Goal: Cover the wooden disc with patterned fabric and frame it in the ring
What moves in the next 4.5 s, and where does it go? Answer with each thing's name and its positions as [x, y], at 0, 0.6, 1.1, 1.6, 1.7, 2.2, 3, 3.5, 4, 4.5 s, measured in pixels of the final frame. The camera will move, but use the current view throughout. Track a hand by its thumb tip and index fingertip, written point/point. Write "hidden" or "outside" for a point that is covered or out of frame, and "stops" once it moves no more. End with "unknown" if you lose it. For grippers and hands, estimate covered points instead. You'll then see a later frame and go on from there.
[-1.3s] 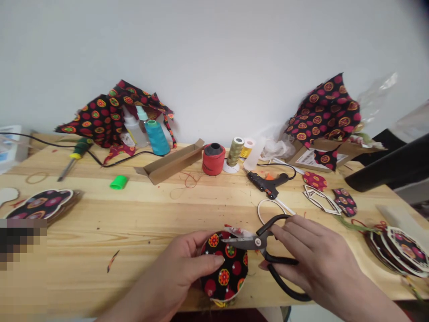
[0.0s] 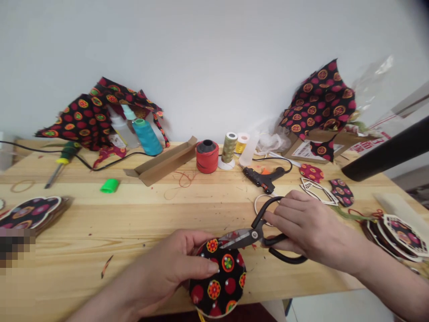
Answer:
round fabric-covered disc ornament with red loop and tassel: [219, 278] [222, 281] [223, 280] [224, 279] [224, 278] [223, 274] [211, 231] [211, 246] [211, 254] [208, 246]
black-handled scissors: [263, 233] [263, 234] [264, 233] [265, 233] [264, 233] [265, 229] [254, 216] [250, 220] [255, 219] [256, 236]
left hand: [228, 268]/[236, 259] [232, 273]/[240, 261] [233, 272]/[242, 260] [236, 270]/[242, 263] [235, 269]/[241, 262] [233, 267]/[240, 254] [213, 223]/[216, 209] [214, 229]/[220, 220] [221, 243]/[225, 226] [217, 232]/[220, 216]
right hand: [271, 243]/[268, 224] [272, 242]/[268, 224] [274, 224]/[274, 226] [272, 225]/[277, 229] [270, 227]/[278, 231] [269, 227]/[276, 233] [225, 223]/[239, 220] [223, 232]/[237, 226] [229, 239]/[239, 227] [256, 240]/[257, 224]

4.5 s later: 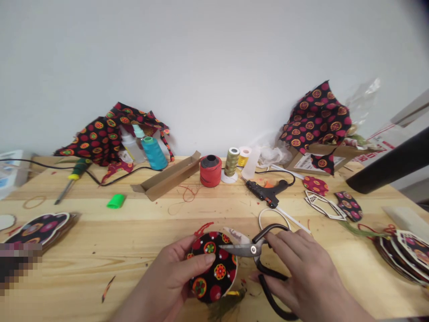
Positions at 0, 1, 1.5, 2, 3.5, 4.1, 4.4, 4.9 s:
round fabric-covered disc ornament with red loop and tassel: [213, 267] [212, 267] [213, 269] [215, 272] [218, 275] [220, 276] stops
black-handled scissors: [263, 255] [262, 255] [261, 254] [262, 256] [264, 260] [264, 262] stops
left hand: [222, 251]/[225, 233] [223, 251]/[227, 236] [224, 253]/[228, 243] [225, 258]/[229, 241] [229, 261]/[233, 246] stops
right hand: [262, 260]/[263, 242] [264, 266]/[269, 252] [265, 265]/[271, 252] [266, 271]/[271, 254] [270, 271]/[269, 259] [271, 271]/[272, 269] [272, 270]/[274, 274] [272, 274]/[277, 276]

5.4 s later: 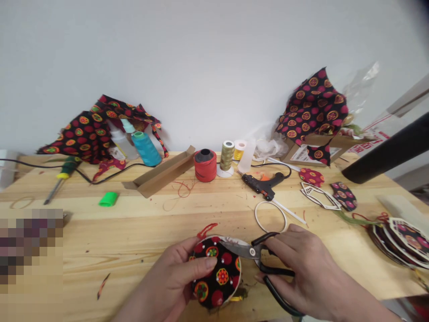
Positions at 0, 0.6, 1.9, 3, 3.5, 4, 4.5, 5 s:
round fabric-covered disc ornament with red loop and tassel: [217, 271] [216, 271] [221, 285] [215, 263] [216, 260] [211, 246] [213, 246] [211, 237]
black-handled scissors: [261, 256] [261, 256] [242, 230] [252, 237] [254, 232] [260, 235] [248, 237] [245, 237]
left hand: [224, 258]/[230, 241] [223, 259]/[228, 241] [234, 271]/[240, 251] [223, 249]/[226, 234] [223, 259]/[223, 234] [217, 245]/[215, 221] [219, 246]/[217, 226] [218, 235]/[214, 216]
right hand: [266, 268]/[272, 268] [263, 268]/[275, 271] [222, 247]/[236, 244] [228, 248]/[241, 243] [230, 246]/[244, 241] [234, 245]/[250, 240] [223, 251]/[240, 243] [217, 254]/[235, 242]

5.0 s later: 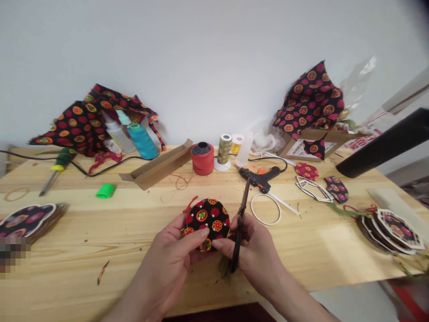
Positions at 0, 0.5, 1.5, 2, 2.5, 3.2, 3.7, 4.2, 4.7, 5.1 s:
round fabric-covered disc ornament with red loop and tassel: [207, 225] [206, 222] [208, 223] [207, 223] [208, 228] [212, 234] [211, 232] [211, 231] [205, 228] [220, 254]
black-handled scissors: [240, 225] [239, 225] [244, 219] [249, 214] [257, 206] [257, 202] [260, 235] [250, 252] [359, 200] [265, 213]
left hand: [214, 224]/[211, 207] [211, 222]/[210, 206] [215, 222]/[212, 207] [215, 222]/[212, 206] [216, 228]/[211, 208] [218, 233]/[216, 211] [217, 231]/[214, 212] [217, 230]/[215, 212] [211, 228]/[208, 208] [225, 256]/[230, 223]
right hand: [213, 241]/[230, 231] [210, 239]/[228, 228] [221, 229]/[233, 224] [225, 224]/[239, 220] [233, 215]/[245, 215] [235, 211]/[246, 211] [246, 233]/[246, 230] [248, 232]/[244, 236] [316, 198]/[328, 203] [242, 226]/[254, 221]

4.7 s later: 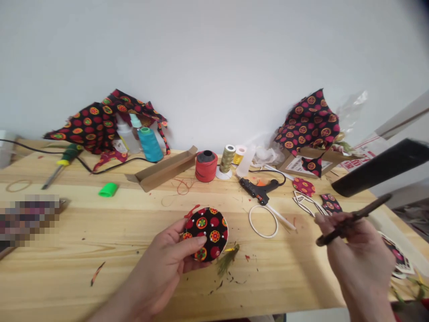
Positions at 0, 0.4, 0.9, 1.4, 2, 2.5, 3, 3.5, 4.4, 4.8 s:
round fabric-covered disc ornament with red loop and tassel: [206, 234] [219, 262] [220, 284] [223, 274] [227, 263] [225, 261] [228, 255] [225, 254] [214, 244] [217, 263]
black-handled scissors: [353, 219] [264, 224] [247, 236] [250, 232] [257, 227] [257, 228] [258, 224] [256, 225] [316, 232] [323, 237]
left hand: [212, 235]/[209, 214] [224, 264]/[230, 232] [220, 284]/[234, 234] [222, 255]/[229, 238] [216, 232]/[228, 238] [220, 241]/[226, 248] [219, 243]/[224, 240] [222, 259]/[220, 236] [210, 247]/[206, 229] [212, 264]/[210, 241]
right hand: [313, 214]/[324, 220] [242, 236]/[254, 231] [227, 263]/[238, 249] [228, 252]/[242, 242] [235, 244]/[247, 237] [234, 243]/[246, 237] [235, 237]/[248, 233] [234, 237]/[246, 233] [307, 226]/[302, 222] [233, 210]/[219, 236]

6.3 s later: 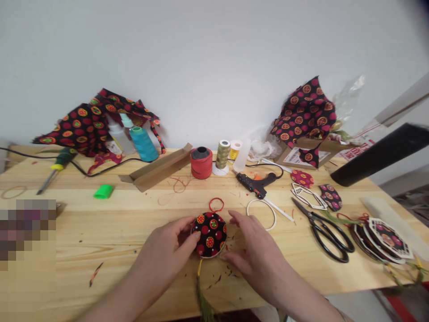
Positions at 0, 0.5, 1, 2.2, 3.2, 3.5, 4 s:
left hand: [201, 230]/[206, 219] [194, 236]/[195, 227] [200, 240]/[203, 205] [198, 240]/[201, 211] [193, 236]/[198, 214] [192, 237]/[203, 227] [175, 243]/[194, 231]
right hand: [229, 252]/[227, 215] [227, 250]/[227, 210] [225, 243]/[215, 208] [226, 241]/[222, 206] [213, 254]/[206, 211] stops

